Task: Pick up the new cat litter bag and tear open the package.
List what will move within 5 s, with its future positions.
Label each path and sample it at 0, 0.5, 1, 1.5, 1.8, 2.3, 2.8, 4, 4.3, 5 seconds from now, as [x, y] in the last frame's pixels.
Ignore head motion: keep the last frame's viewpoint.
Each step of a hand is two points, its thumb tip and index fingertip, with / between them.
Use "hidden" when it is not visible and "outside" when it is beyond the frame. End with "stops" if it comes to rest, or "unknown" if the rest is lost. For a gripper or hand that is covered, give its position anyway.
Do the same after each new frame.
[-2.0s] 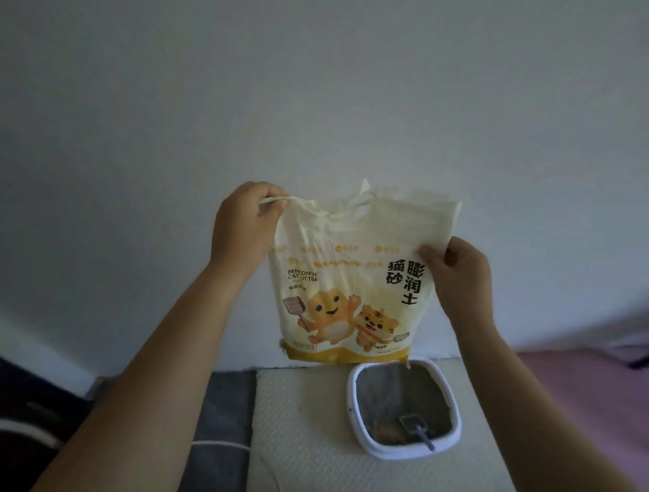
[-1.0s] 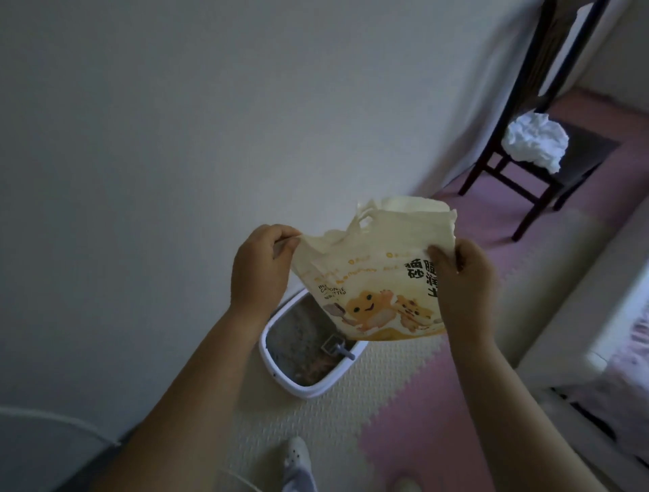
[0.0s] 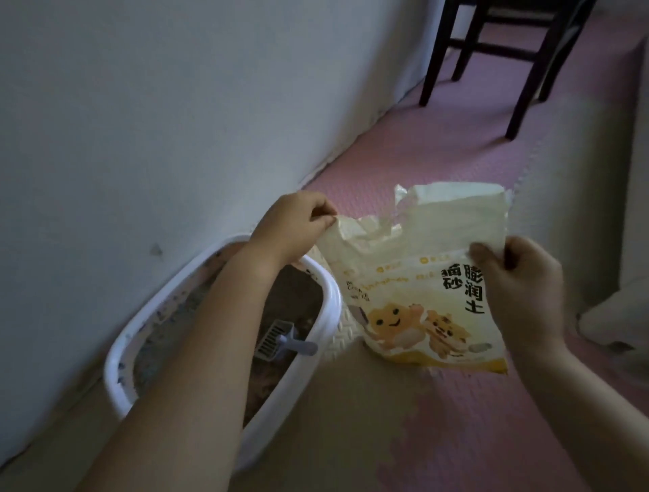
cream and yellow cat litter bag: [421, 284] [391, 278] [371, 281] [367, 275] [375, 270] [371, 286] [359, 274] [327, 268] [321, 270] [320, 265]
left hand: [333, 214]/[339, 213] [304, 217]/[308, 211] [395, 204]/[394, 177] [368, 186]/[365, 184] [384, 174]/[415, 151] [408, 221]/[407, 218] [373, 208]/[374, 205] [407, 273]/[402, 255] [423, 260]/[416, 256] [417, 235]/[410, 235]
right hand: [475, 238]/[479, 257] [444, 232]/[444, 246] [400, 231]/[405, 246] [412, 249]/[412, 252] [409, 234]/[408, 239] [397, 240]/[398, 247] [418, 279]/[432, 294] [433, 284]/[437, 292] [431, 269]/[435, 276] [476, 262]/[482, 274]

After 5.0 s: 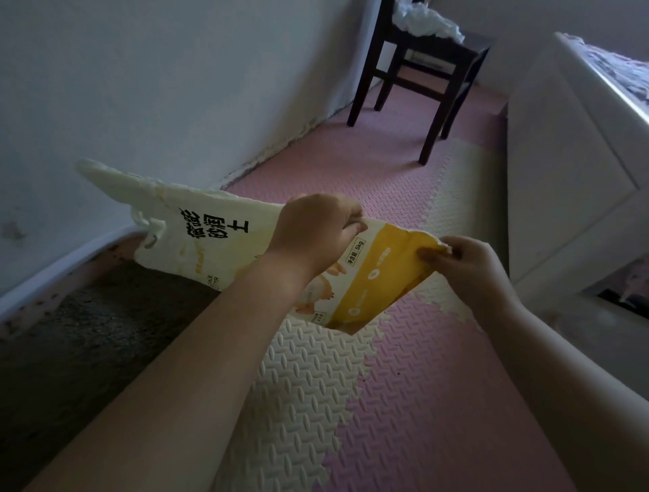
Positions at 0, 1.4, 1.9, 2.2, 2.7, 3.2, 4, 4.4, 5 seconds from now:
cream and yellow cat litter bag: [259, 249] [305, 251] [306, 236] [303, 235] [298, 232] [291, 233] [281, 221] [269, 235] [264, 224]
left hand: [368, 216]/[360, 218] [343, 136]/[333, 151] [321, 120]/[314, 140] [316, 116]/[307, 135] [307, 113]/[298, 135] [303, 121]/[296, 142] [282, 112]/[279, 137] [276, 117]/[272, 144] [274, 120]/[266, 140]
right hand: [419, 248]/[424, 261] [439, 133]/[444, 158] [424, 107]/[433, 140] [427, 96]/[435, 139] [422, 79]/[423, 123] [422, 79]/[424, 132] [401, 51]/[403, 109] [387, 59]/[387, 98] [375, 61]/[370, 105]

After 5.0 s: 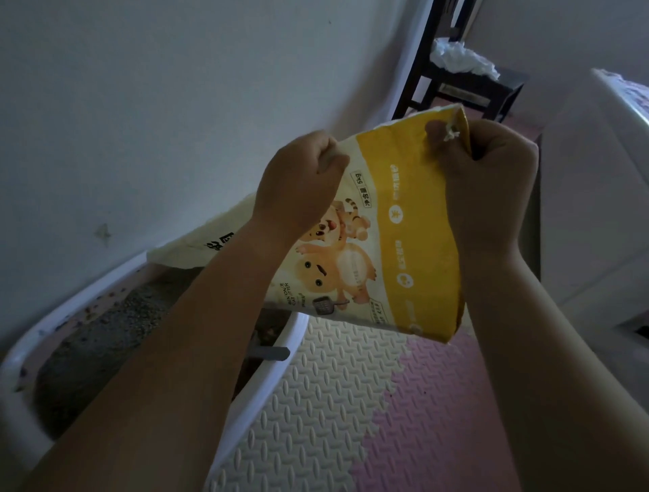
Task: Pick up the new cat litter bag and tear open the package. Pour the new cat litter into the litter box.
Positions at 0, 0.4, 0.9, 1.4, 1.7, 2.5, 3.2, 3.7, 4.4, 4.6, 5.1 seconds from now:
cream and yellow cat litter bag: [330, 238] [328, 241] [331, 243] [323, 253] [315, 264] [321, 277] [320, 294] [334, 289] [346, 285] [371, 279] [458, 301]
left hand: [343, 155]/[334, 170] [344, 160]/[340, 173] [352, 166]/[352, 173] [344, 194]/[341, 199] [357, 206]/[354, 209] [326, 224]/[325, 223] [305, 213]/[310, 208] [220, 296]/[211, 255] [244, 267]/[251, 259] [270, 249]/[274, 244] [394, 231]/[395, 223]
right hand: [436, 118]/[430, 151] [433, 125]/[431, 158] [447, 133]/[444, 166] [467, 174]/[462, 200] [391, 218]/[394, 193] [354, 229]/[354, 217] [326, 232]/[324, 237] [344, 240]/[341, 242] [365, 233]/[364, 240] [405, 235]/[402, 238] [537, 287]/[538, 291]

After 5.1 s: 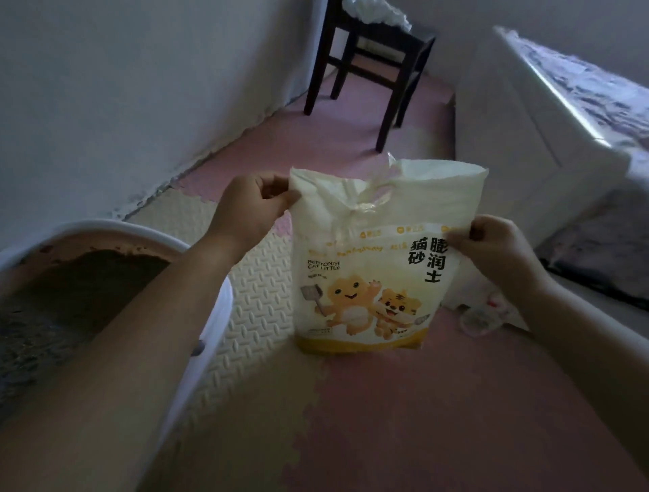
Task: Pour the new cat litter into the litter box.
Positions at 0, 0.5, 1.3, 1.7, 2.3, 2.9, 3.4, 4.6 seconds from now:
cream and yellow cat litter bag: [373, 259] [400, 248] [367, 246] [371, 201] hidden hidden hidden outside
left hand: [298, 191]/[300, 182] [345, 153]/[342, 142] [334, 161]/[333, 158] [313, 124]/[308, 122] unknown
right hand: [445, 234]/[446, 238] [490, 234]/[494, 235] [444, 232]/[448, 237] [453, 197]/[450, 196] unknown

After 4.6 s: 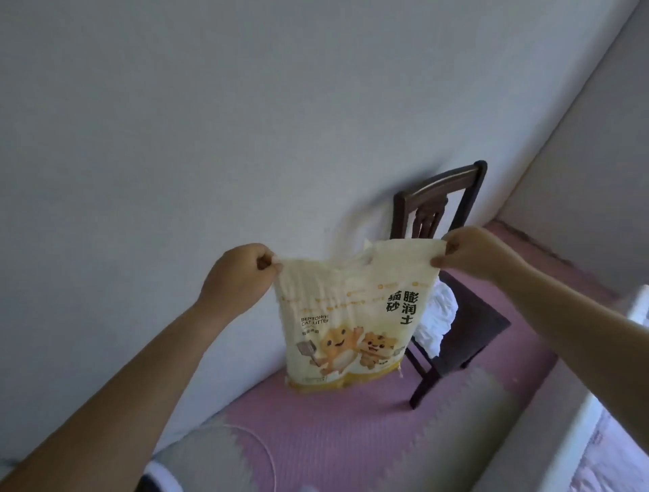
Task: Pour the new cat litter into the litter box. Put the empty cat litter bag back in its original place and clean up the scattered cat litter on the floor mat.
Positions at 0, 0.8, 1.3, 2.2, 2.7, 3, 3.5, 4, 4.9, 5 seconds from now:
cream and yellow cat litter bag: [350, 314] [348, 294] [342, 323] [331, 321] [331, 321] hidden hidden hidden hidden hidden
left hand: [280, 262]/[277, 270] [308, 307]/[308, 312] [308, 336]/[310, 339] [306, 340]/[293, 334] [269, 223]/[256, 220] [212, 117]/[137, 67] unknown
right hand: [433, 262]/[440, 258] [382, 267]/[381, 272] [369, 298]/[368, 303] [353, 299]/[351, 302] [320, 212]/[299, 201] [250, 114]/[204, 69] unknown

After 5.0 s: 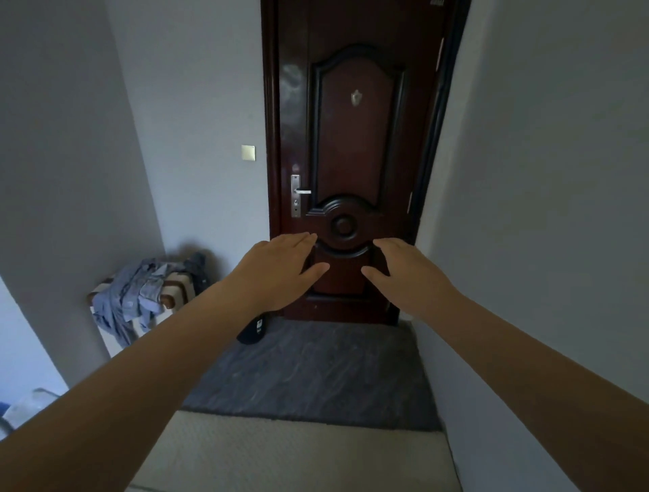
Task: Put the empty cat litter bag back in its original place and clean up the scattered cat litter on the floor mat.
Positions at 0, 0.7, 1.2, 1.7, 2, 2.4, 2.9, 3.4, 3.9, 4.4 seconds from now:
left hand: [327, 260]/[317, 225] [307, 198]/[304, 182] [341, 185]/[341, 173] [429, 215]/[441, 202] [472, 253]/[490, 240] [480, 297]/[500, 285] [439, 394]/[457, 386] [409, 462]/[426, 464] [408, 470]/[422, 470] [425, 451]/[431, 463]
right hand: [361, 264]/[375, 234] [320, 201]/[330, 187] [347, 185]/[357, 174] [451, 228]/[479, 221] [486, 271]/[522, 267] [498, 313]/[535, 314] [453, 417]/[477, 427] [417, 480]/outside [406, 486]/outside [415, 479]/[422, 484]

